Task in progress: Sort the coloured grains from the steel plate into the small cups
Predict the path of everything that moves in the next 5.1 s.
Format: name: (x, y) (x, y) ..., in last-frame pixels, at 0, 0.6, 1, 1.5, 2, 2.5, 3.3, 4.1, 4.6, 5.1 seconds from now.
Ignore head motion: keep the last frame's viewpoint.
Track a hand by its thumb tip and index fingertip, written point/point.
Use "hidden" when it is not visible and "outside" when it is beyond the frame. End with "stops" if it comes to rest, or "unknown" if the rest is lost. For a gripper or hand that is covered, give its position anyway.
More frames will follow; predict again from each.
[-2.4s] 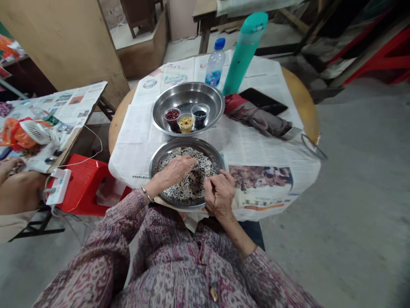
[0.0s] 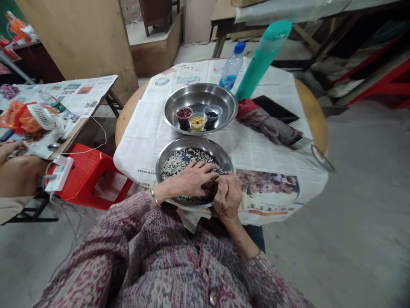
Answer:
left hand: (208, 189)/(217, 179) (177, 176)/(184, 173) (194, 183)/(199, 183) (173, 176)/(175, 176) (190, 171)/(197, 172) (200, 193)/(205, 188) (166, 159)/(176, 150) (168, 153)/(175, 150) stops
right hand: (222, 181)/(215, 184) (221, 180)/(215, 185) (220, 180)/(215, 186) (220, 180)/(214, 186) (219, 179)/(215, 186) (219, 180)/(214, 187) (214, 180)/(213, 189) (175, 184)/(172, 186) (172, 185)/(168, 184) (195, 166)/(197, 164)

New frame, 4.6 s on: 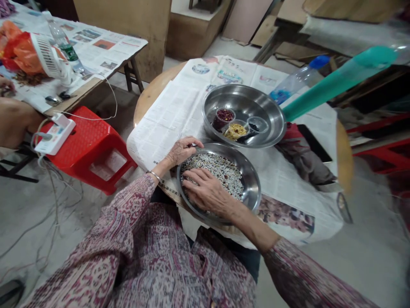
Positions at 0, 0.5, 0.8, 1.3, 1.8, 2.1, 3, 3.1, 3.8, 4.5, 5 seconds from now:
right hand: (190, 187)/(185, 185) (219, 174)/(220, 171) (200, 190)/(198, 180) (204, 157)/(202, 154) (212, 186)/(208, 182) (206, 171)/(207, 163) (210, 192)/(199, 189) (204, 182)/(195, 173) (215, 164)/(210, 158) (233, 182)/(224, 177) (213, 211)/(204, 213)

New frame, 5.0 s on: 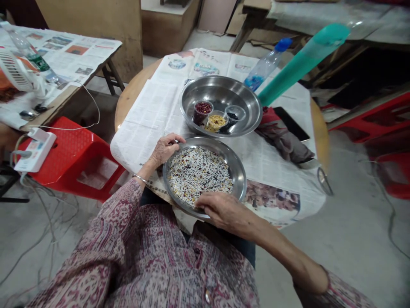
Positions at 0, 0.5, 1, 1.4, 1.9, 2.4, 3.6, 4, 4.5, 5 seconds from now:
right hand: (203, 206)/(195, 210) (197, 167)/(190, 160) (202, 183)/(197, 187) (198, 185)/(192, 182) (198, 171)/(195, 164) (179, 189)/(172, 191) (187, 171)/(184, 173) (196, 161)/(193, 161) (208, 150)/(203, 152) (212, 119)/(206, 121)

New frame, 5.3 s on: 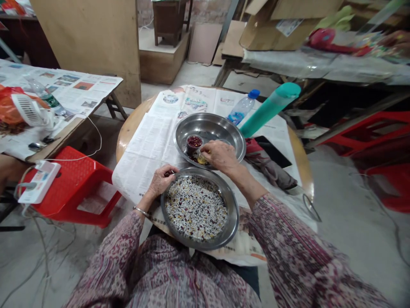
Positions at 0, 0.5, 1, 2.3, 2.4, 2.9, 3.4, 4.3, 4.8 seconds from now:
left hand: (175, 176)/(178, 174) (174, 177)/(179, 174) (174, 177)/(179, 173) (185, 192)/(195, 185) (188, 204)/(198, 188) (195, 208)/(199, 205) (189, 215)/(199, 209) unknown
right hand: (204, 152)/(200, 153) (210, 151)/(207, 152) (195, 207)/(191, 207) (215, 207)/(210, 199) (212, 210)/(209, 198) (203, 209)/(196, 201) (216, 218)/(208, 210) (208, 223)/(198, 219) (215, 218)/(210, 214)

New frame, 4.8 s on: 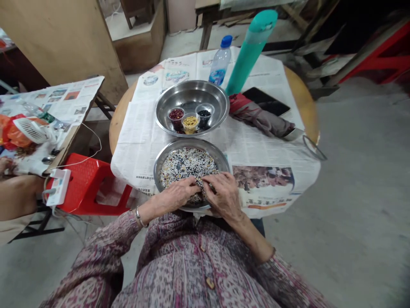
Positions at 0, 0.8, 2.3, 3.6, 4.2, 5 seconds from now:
left hand: (190, 192)/(199, 194) (197, 181)/(202, 185) (195, 183)/(203, 181) (180, 175)/(180, 169) (204, 173)/(208, 164) (190, 171)/(190, 158)
right hand: (205, 182)/(200, 180) (210, 181)/(205, 182) (212, 180)/(207, 181) (214, 179)/(207, 179) (214, 179)/(208, 180) (215, 178)/(212, 186)

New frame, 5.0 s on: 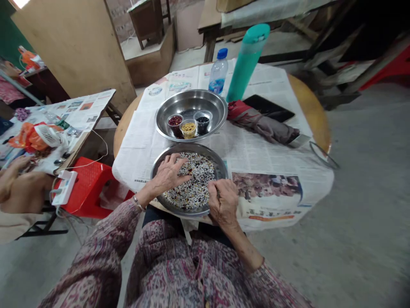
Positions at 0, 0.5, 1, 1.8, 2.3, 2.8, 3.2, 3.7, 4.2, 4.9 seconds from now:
left hand: (187, 176)/(187, 163) (181, 184)/(188, 187) (193, 185)/(198, 186) (181, 190)/(185, 194) (181, 182)/(185, 180) (190, 181)/(196, 178) (178, 183)/(178, 174) (192, 188)/(198, 190) (199, 148)/(201, 150) (202, 120)/(203, 120)

